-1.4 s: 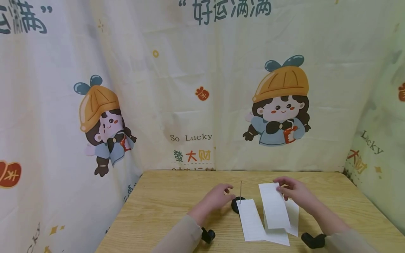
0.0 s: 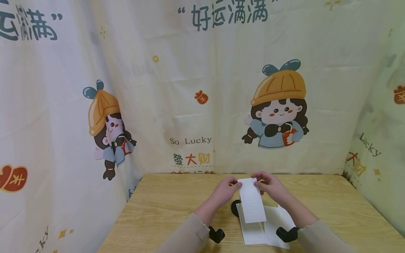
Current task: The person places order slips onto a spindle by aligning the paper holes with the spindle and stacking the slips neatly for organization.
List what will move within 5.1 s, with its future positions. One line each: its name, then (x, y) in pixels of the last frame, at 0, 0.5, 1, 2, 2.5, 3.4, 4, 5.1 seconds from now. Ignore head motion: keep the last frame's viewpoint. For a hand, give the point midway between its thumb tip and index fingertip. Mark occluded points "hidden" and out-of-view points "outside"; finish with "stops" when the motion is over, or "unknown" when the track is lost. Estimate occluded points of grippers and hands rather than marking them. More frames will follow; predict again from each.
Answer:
white lined order slip: (252, 200) (251, 200) (250, 201) (249, 201) (250, 202) (250, 208) (250, 215) (252, 223)
left hand: (242, 186) (242, 186) (241, 186) (240, 185) (239, 186) (238, 192) (238, 199) (238, 209)
right hand: (254, 181) (253, 182) (252, 182) (252, 183) (252, 184) (252, 190) (251, 198) (251, 208)

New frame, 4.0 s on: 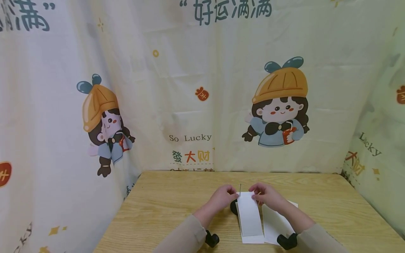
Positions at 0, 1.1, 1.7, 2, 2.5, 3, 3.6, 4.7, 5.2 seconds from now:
white lined order slip: (250, 214) (253, 223) stops
white lined order slip: (283, 223) (283, 223) (283, 223) (283, 223) (283, 223) (283, 223) (295, 222) (294, 201) (297, 198)
left hand: (238, 198) (238, 207) stops
right hand: (251, 197) (251, 206) (251, 207) (259, 206) (283, 207) (297, 210) (296, 210) (301, 194) (302, 187)

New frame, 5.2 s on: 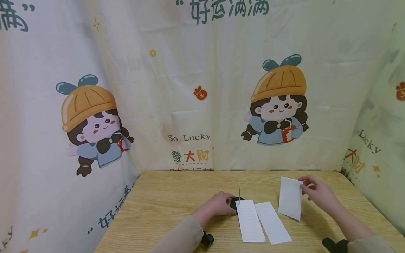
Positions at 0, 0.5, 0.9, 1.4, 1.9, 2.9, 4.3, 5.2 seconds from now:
white lined order slip: (290, 199) (290, 199) (287, 199) (272, 201) (255, 205) (247, 206) (246, 197) (247, 200)
left hand: (236, 208) (236, 208) (235, 205) (233, 194) (237, 189) (241, 185) stops
right hand: (302, 185) (300, 182) (296, 181) (282, 178) (262, 181) (254, 182) stops

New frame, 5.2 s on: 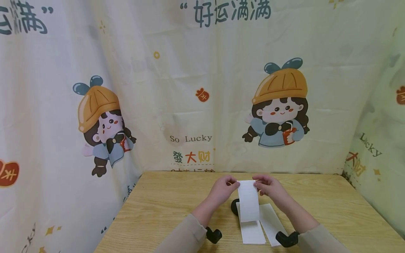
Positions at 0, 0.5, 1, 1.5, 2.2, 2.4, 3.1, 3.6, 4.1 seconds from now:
white lined order slip: (249, 201) (251, 203) (251, 203) (251, 205) (251, 211) (250, 214) (249, 220) (250, 223) (250, 224)
left hand: (240, 186) (240, 187) (240, 187) (240, 189) (239, 196) (239, 198) (238, 204) (237, 209) (236, 209)
right hand: (254, 182) (254, 184) (253, 185) (254, 187) (254, 193) (253, 196) (252, 203) (252, 207) (252, 208)

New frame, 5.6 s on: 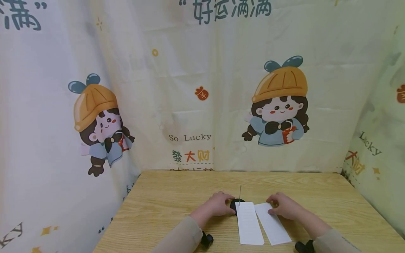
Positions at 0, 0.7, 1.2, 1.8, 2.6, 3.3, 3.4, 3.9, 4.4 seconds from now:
white lined order slip: (272, 223) (274, 228) (270, 220) (270, 211) (268, 205) (257, 202) (255, 202) (252, 204) (252, 204)
left hand: (236, 209) (236, 209) (236, 209) (235, 208) (232, 197) (238, 189) (238, 187) (241, 188) (243, 187)
right hand: (269, 210) (272, 211) (273, 203) (274, 193) (271, 185) (261, 182) (259, 182) (255, 183) (255, 183)

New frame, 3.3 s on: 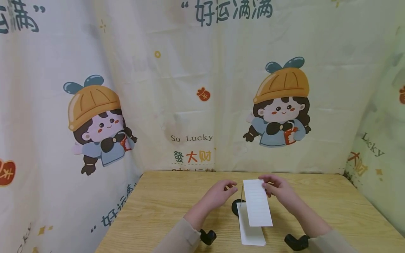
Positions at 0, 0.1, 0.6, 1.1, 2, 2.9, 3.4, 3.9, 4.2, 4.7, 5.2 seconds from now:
white lined order slip: (258, 202) (256, 203) (253, 204) (253, 204) (252, 204) (251, 206) (250, 210) (249, 216) (249, 220) (249, 223) (250, 225)
left hand: (239, 189) (240, 187) (243, 188) (244, 187) (243, 187) (241, 187) (240, 193) (239, 200) (239, 203) (238, 207) (237, 209)
right hand: (262, 183) (260, 182) (256, 184) (257, 184) (256, 184) (254, 186) (254, 192) (253, 198) (252, 202) (252, 208) (252, 209)

